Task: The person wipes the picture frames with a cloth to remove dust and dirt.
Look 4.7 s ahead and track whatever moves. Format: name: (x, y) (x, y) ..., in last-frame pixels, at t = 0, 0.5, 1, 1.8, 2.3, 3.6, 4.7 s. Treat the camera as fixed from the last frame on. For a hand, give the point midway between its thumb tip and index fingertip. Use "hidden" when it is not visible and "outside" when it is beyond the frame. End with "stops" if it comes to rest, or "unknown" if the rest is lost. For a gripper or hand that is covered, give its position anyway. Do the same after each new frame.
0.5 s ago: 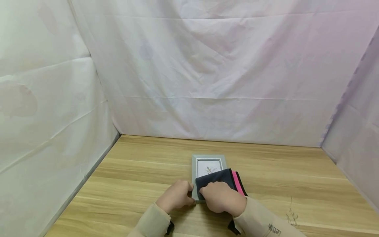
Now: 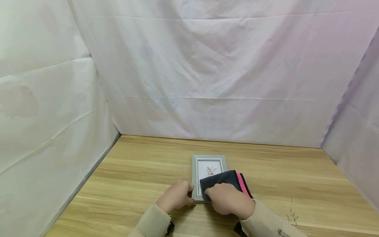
dark gray cloth with pink stripe: (226, 185) (229, 186) (230, 185) (227, 173) (225, 166) (222, 158) hidden
right hand: (210, 201) (215, 203) (218, 199) (219, 182) (217, 173) (215, 163) unknown

